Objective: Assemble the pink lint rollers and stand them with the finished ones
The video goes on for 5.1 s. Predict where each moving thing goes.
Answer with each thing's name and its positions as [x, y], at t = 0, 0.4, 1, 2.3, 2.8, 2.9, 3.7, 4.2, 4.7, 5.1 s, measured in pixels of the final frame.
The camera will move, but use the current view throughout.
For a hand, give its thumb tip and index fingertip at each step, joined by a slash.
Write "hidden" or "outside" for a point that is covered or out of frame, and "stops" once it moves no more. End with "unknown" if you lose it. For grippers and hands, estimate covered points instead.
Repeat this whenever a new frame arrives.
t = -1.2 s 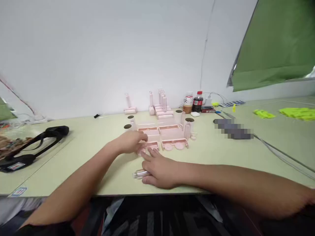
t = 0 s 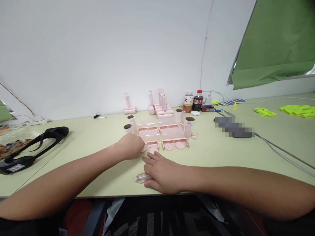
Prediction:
translucent pink roller handle: [143, 178] [142, 181] [142, 186] [145, 179] [147, 172] [146, 172] [145, 167] [148, 134] [144, 132] [123, 127]
small pink handle cap: hidden hidden hidden hidden hidden hidden hidden [161, 140] [158, 142] [157, 152]
left hand: [138, 150]/[135, 152] [147, 151]/[147, 151] [148, 156]/[150, 151] [149, 152]/[152, 147] [143, 150]/[141, 147] [143, 148]/[140, 148] [153, 134]/[147, 141] [150, 129]/[142, 132] [152, 126]/[152, 138] [132, 130]/[125, 135]
right hand: [145, 186]/[147, 174] [145, 189]/[146, 175] [146, 196]/[145, 179] [148, 190]/[147, 178] [149, 180]/[150, 172] [150, 181]/[150, 172] [148, 176]/[154, 170] [152, 145]/[157, 146] [155, 147]/[155, 153] [153, 154]/[163, 157]

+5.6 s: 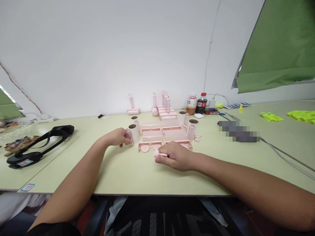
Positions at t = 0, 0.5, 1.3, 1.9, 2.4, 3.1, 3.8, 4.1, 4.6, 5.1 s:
small pink handle cap: [157, 154] [154, 154] [126, 149] [126, 148] [128, 145] [134, 141] stops
left hand: [131, 143]/[127, 144] [130, 145]/[122, 146] [123, 154]/[125, 153] [126, 154]/[122, 148] [128, 152]/[121, 150] [137, 149]/[130, 150] [137, 158]/[126, 154] [143, 154]/[129, 154] [142, 152]/[132, 153] [143, 153]/[134, 153]
right hand: [154, 159]/[167, 161] [154, 160]/[167, 162] [154, 165]/[157, 169] [155, 170]/[157, 172] [155, 171]/[158, 173] [157, 166]/[158, 169] [158, 164]/[156, 158] [159, 162]/[157, 157] [159, 161]/[158, 157] [161, 142]/[160, 134]

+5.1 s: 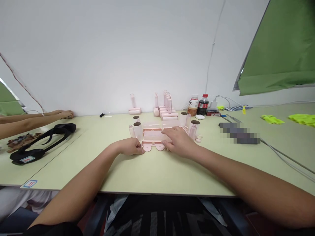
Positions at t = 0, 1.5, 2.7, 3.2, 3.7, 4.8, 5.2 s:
white lint paper roll: [138, 131] [138, 131] [138, 131] [138, 131] [138, 131] [168, 132] [169, 132]
right hand: [163, 142]/[161, 134] [165, 151]/[160, 135] [159, 148]/[156, 138] [157, 149]/[154, 137] [158, 148]/[155, 138] [162, 140]/[160, 124] [165, 140]/[164, 128]

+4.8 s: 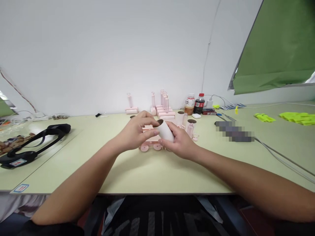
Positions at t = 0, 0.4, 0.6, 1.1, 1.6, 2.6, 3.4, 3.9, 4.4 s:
white lint paper roll: [165, 131] [166, 132] [166, 134] [166, 135] [163, 142] [172, 140] [171, 140] [172, 136] [171, 132]
pink round end disc: [144, 147] [147, 147] [147, 147] [145, 140] [153, 140] [168, 127] [173, 126] [177, 123] [181, 124]
pink round end disc: [157, 146] [157, 146] [157, 146] [157, 146] [157, 146] [157, 146] [154, 155] [149, 163] [150, 138]
left hand: [157, 132]/[157, 127] [147, 147]/[141, 150] [147, 148]/[142, 152] [150, 144]/[147, 142] [154, 143]/[152, 138] [154, 145]/[157, 144] [155, 159]/[151, 156] [151, 172]/[151, 159] [150, 141]/[151, 138]
right hand: [159, 140]/[157, 124] [162, 140]/[161, 128] [163, 143]/[161, 128] [161, 146]/[159, 130] [160, 151]/[154, 139] [166, 137]/[167, 125] [168, 133]/[173, 127] [171, 128]/[175, 123] [172, 126]/[174, 120]

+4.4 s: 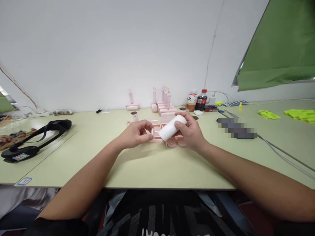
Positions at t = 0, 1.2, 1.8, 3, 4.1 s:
white lint paper roll: [172, 128] [171, 126] [167, 130] [158, 134] [161, 138]
pink round end disc: [184, 119] hidden hidden [169, 139] [160, 152]
pink round end disc: [152, 134] [153, 152] [146, 136] hidden [162, 124]
left hand: [151, 137]/[153, 134] [152, 162]/[152, 159] [152, 124]/[153, 128] [153, 121]/[148, 118] [167, 140]/[166, 132]
right hand: [174, 122]/[176, 116] [174, 122]/[177, 118] [170, 130]/[174, 123] [167, 139]/[160, 121] [159, 156]/[156, 129]

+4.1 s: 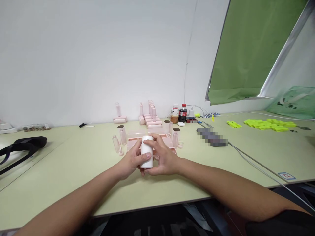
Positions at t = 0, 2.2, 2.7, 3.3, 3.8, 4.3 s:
white lint paper roll: [147, 152] [144, 150] [145, 151] [142, 150] [142, 150] [138, 146]
pink round end disc: [147, 138] [143, 137] [144, 138] [142, 137] [143, 137] [138, 134]
left hand: [153, 154]/[152, 145] [148, 145]/[144, 136] [150, 147]/[146, 136] [148, 146]/[143, 136] [148, 146]/[143, 136] [144, 142]/[138, 132]

